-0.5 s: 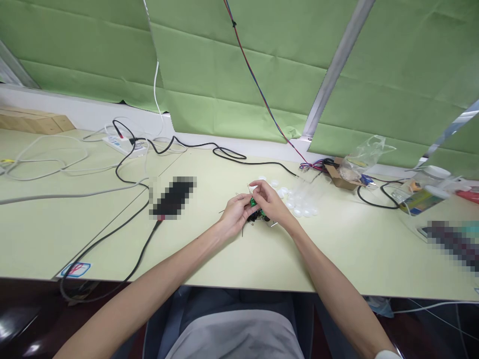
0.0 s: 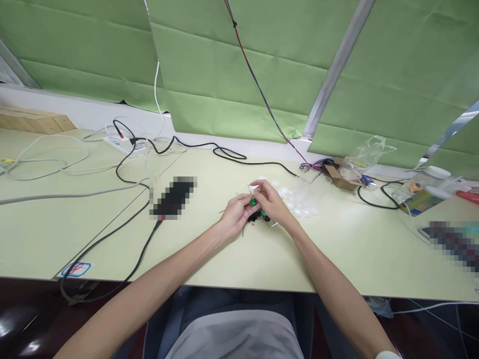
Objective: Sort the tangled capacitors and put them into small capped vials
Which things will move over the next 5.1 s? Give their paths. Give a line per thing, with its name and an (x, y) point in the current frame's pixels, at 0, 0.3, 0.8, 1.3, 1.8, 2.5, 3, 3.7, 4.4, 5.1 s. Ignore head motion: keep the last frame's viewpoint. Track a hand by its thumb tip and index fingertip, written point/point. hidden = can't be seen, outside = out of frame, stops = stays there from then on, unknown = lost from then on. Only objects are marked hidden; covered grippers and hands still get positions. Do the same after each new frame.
thin metal pin: (275, 224) (275, 224) (275, 224) hidden hidden (270, 223) (272, 196) (261, 190) (263, 189) (252, 192)
right hand: (255, 193)/(250, 186) (255, 193)/(251, 186) (266, 189)/(264, 188) (275, 225)/(271, 226) (272, 222)/(270, 227) (272, 221)/(272, 226) (273, 195)/(276, 199) (267, 187)/(267, 185) (266, 188)/(268, 194) (256, 184)/(254, 190)

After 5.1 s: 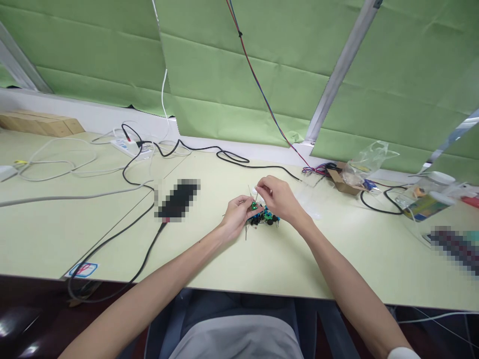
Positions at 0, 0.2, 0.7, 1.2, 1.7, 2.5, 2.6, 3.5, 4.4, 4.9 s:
right hand: (260, 188)/(258, 194) (259, 188)/(258, 193) (255, 190)/(256, 195) (255, 190)/(255, 194) (254, 191)/(255, 195) (257, 192)/(256, 196) (258, 192)/(256, 196) (259, 193)/(257, 197) (262, 196)/(259, 200) (259, 197)/(257, 198)

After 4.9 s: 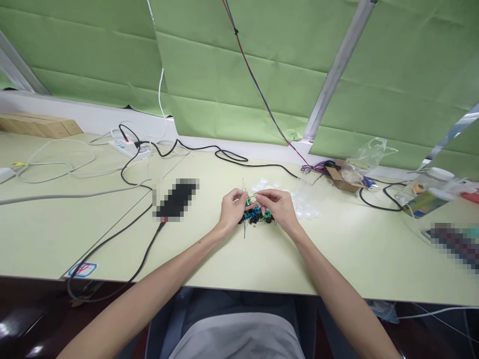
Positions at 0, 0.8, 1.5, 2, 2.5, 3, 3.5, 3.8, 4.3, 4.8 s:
right hand: (256, 196)/(255, 196) (256, 198)/(257, 198) (260, 192)/(261, 194) (259, 193)/(260, 194) (259, 193)/(258, 196) (259, 195)/(257, 197) (259, 195)/(260, 202) (263, 193)/(266, 206) (263, 189)/(262, 196) (258, 194)/(258, 195)

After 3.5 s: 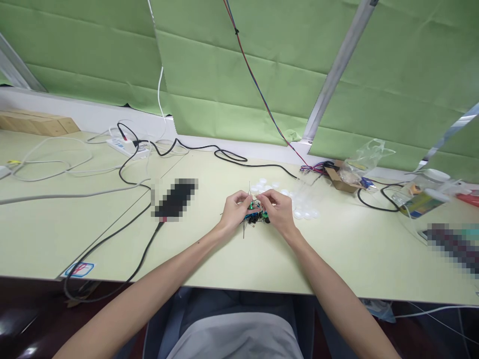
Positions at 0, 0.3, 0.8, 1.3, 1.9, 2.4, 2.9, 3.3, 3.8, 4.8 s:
left hand: (258, 194)/(252, 202) (258, 195)/(251, 202) (251, 194)/(250, 201) (248, 191)/(246, 198) (250, 191)/(247, 198) stops

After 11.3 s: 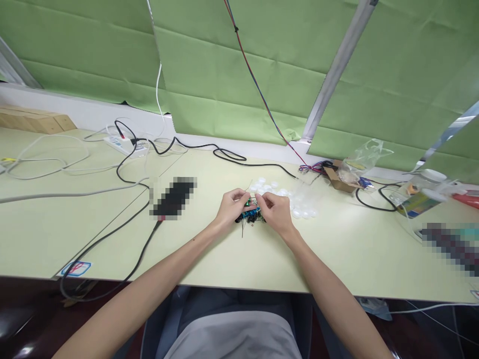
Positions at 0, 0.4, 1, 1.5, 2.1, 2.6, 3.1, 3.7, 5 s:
thin metal pin: (254, 196) (255, 196) (263, 190) (276, 200) (277, 204) hidden hidden hidden hidden
tangled bunch of blue, green and black capacitors: (253, 214) (253, 214) (253, 214) (253, 214) (253, 214) (262, 212) stops
left hand: (256, 192)/(250, 199) (255, 192)/(250, 199) (254, 191)/(248, 199) (259, 194)/(254, 201) (260, 196)/(253, 205) (262, 199)/(257, 202) (262, 201)/(252, 204) (257, 208)/(264, 203) (258, 208)/(259, 208)
right hand: (257, 195)/(262, 209) (257, 195)/(262, 209) (267, 192)/(265, 200) (279, 203)/(280, 211) (279, 209)/(278, 209) (269, 205)/(268, 208) (256, 210)/(256, 208) (263, 206)/(258, 204) (265, 217)/(272, 222)

